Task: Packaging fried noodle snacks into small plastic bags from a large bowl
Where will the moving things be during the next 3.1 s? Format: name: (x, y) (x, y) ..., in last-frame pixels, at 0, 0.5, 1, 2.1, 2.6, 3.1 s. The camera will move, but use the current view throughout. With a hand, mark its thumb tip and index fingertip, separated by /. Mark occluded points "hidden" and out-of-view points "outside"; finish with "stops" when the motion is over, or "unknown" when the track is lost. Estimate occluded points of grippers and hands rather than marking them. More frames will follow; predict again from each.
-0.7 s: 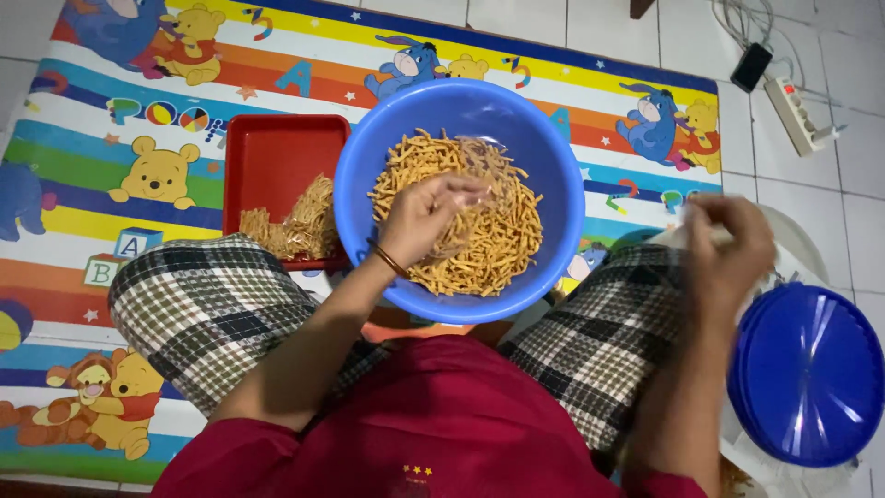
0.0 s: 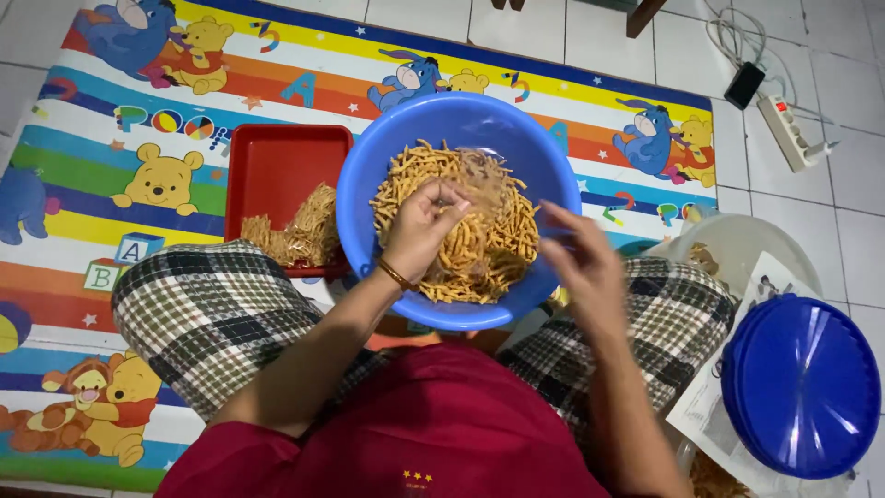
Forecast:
small clear plastic bag of fried noodle snacks: (463, 242) (475, 243) (479, 247) (479, 251) (473, 223) (502, 219)
left hand: (467, 206)/(463, 209) (477, 214)/(483, 207) (477, 219)/(487, 205) (474, 226)/(469, 232) (454, 204)/(442, 194) (484, 233)/(482, 198)
right hand: (540, 239)/(548, 207) (501, 211)/(499, 204) (501, 218)/(498, 207) (510, 223)/(503, 225) (516, 224)/(500, 211) (487, 235)/(494, 197)

